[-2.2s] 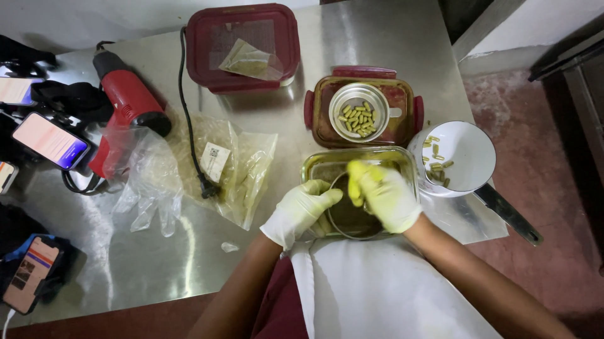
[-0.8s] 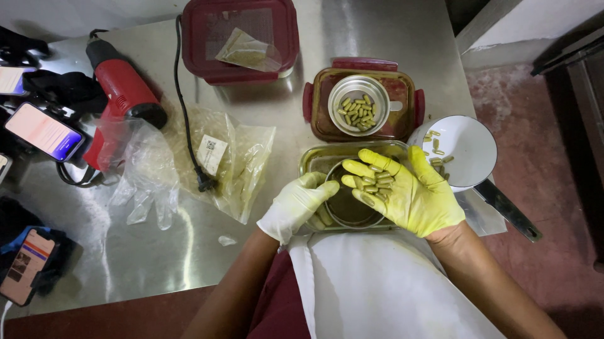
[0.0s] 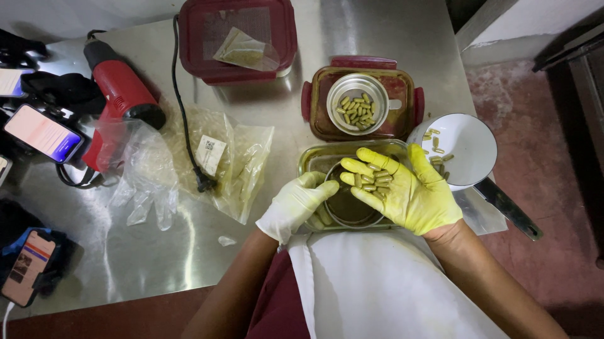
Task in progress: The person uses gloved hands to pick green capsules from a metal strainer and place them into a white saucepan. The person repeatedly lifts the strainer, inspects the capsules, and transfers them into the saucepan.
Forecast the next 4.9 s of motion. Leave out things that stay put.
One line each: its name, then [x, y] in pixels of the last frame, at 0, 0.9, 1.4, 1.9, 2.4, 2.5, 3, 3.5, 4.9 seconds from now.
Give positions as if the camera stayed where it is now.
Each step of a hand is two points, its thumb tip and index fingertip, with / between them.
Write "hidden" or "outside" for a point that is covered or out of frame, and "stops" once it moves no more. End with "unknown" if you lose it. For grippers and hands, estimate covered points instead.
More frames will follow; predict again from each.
deep round metal sieve: [355, 195] [355, 195] [354, 195] [354, 195] [354, 194] [354, 195] [350, 195] [352, 193] [383, 181]
handful of green capsules: [374, 181] [372, 185] [372, 185] [377, 185] [374, 116] [368, 111] hidden hidden hidden
left hand: [340, 185]/[333, 184] [341, 183]/[334, 183] [341, 184]/[335, 182] [340, 185]/[334, 183] [337, 187]/[331, 183] [335, 187]/[330, 184] [337, 188]/[330, 185] [332, 186]/[328, 185] [375, 216]/[361, 161]
right hand: [419, 147]/[360, 152] [409, 152]/[357, 155] [409, 153]/[359, 155] [401, 154]/[363, 159] [385, 89]/[363, 95] [368, 89]/[362, 89] [353, 183]/[357, 191] [353, 159]/[365, 155] [393, 168]/[373, 168]

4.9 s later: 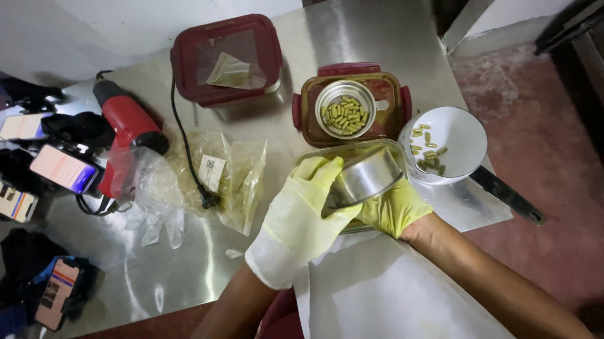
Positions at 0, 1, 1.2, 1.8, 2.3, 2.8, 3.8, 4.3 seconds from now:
deep round metal sieve: [363, 179] [298, 166] [297, 166] [344, 194] stops
handful of green capsules: hidden [363, 195] [363, 192] [347, 198] [351, 196] [352, 197] [350, 200] [351, 202]
left hand: [360, 213]/[341, 162] [275, 174]/[272, 164] [276, 176]/[271, 167] [330, 192]/[320, 184] [328, 192]/[320, 188] stops
right hand: [379, 167]/[362, 168] [367, 200]/[345, 182] [364, 199]/[347, 179] [352, 192]/[344, 178] [364, 200]/[344, 178] [367, 184]/[345, 176] [368, 195]/[343, 181] [368, 190]/[342, 181]

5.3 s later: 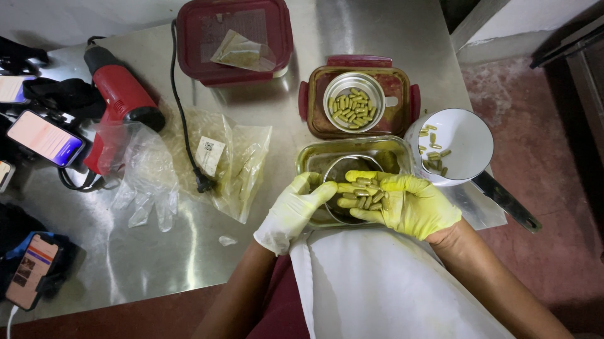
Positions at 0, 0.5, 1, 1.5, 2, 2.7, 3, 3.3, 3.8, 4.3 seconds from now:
handful of green capsules: [364, 195] [364, 195] [364, 195] [365, 195] [366, 195] [366, 195] [368, 195] [374, 187] [360, 103] hidden
right hand: [381, 184]/[349, 176] [382, 183]/[350, 177] [382, 184]/[350, 177] [382, 185]/[349, 177] [381, 187]/[349, 177] [381, 186]/[347, 177] [381, 186]/[347, 177] [387, 174]/[352, 164] [369, 96]/[356, 79] [401, 128]/[385, 110]

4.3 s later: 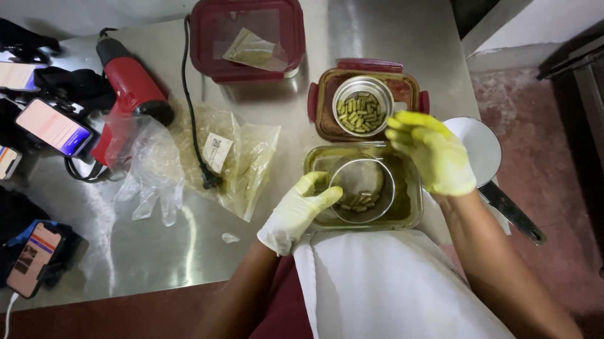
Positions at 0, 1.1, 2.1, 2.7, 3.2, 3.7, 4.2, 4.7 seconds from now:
right hand: [414, 133]/[398, 115] [411, 175]/[398, 170] stops

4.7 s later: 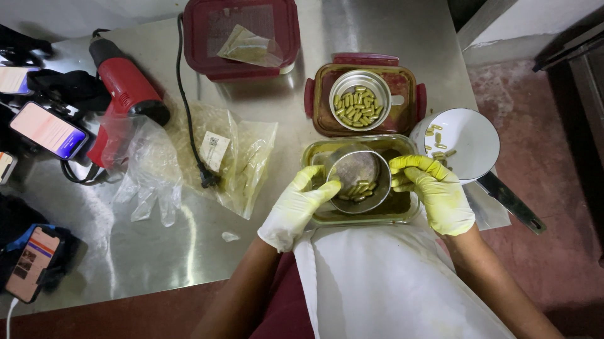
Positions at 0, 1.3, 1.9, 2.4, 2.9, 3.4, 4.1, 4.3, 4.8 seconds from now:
deep round metal sieve: [358, 178] [358, 179] [358, 178] [358, 177] [332, 157] [295, 106] [348, 72] [371, 75] [346, 64]
small bunch of green capsules: [358, 190] [359, 190] [358, 190] [360, 188] [338, 165] [309, 119] [354, 79] hidden hidden
left hand: [338, 184]/[324, 166] [339, 183]/[324, 165] [338, 184]/[324, 166] [341, 187]/[328, 167] [316, 174]/[299, 154] [286, 125]/[271, 115] [344, 93]/[321, 76] [368, 105]/[343, 70] [341, 86]/[318, 71]
right hand: [404, 168]/[393, 162] [406, 167]/[394, 162] [406, 167]/[394, 162] [405, 167]/[393, 162] [413, 160]/[401, 154] [406, 174]/[398, 164] [403, 188]/[387, 187] [406, 190]/[390, 188] [421, 145]/[407, 136]

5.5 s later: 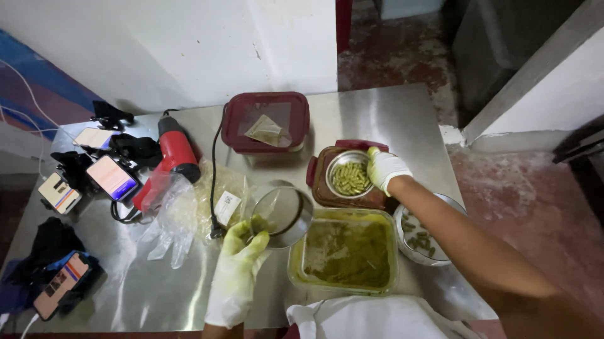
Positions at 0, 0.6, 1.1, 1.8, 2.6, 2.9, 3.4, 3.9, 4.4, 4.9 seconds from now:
deep round metal sieve: [281, 216] [280, 213] [291, 214] [300, 198] [322, 176] stops
shallow metal strainer with small handle: [351, 174] [367, 211] [459, 199] [459, 176] [369, 167] stops
pile of green capsules: [351, 178] [365, 213] [454, 199] [421, 228] stops
left hand: [264, 235]/[257, 218] [262, 235]/[255, 219] [275, 232]/[269, 217] [285, 212]/[284, 203] [312, 170]/[304, 175] [311, 186]/[299, 178] [325, 238]/[327, 230] [354, 258]/[355, 254] stops
right hand: [371, 151]/[369, 156] [392, 196]/[388, 188] [493, 198]/[496, 185] [489, 185]/[497, 175] [381, 174]/[388, 167] [380, 247]/[380, 250] [364, 263]/[373, 255] [356, 263]/[360, 255] [358, 261]/[360, 253] [355, 261]/[356, 260]

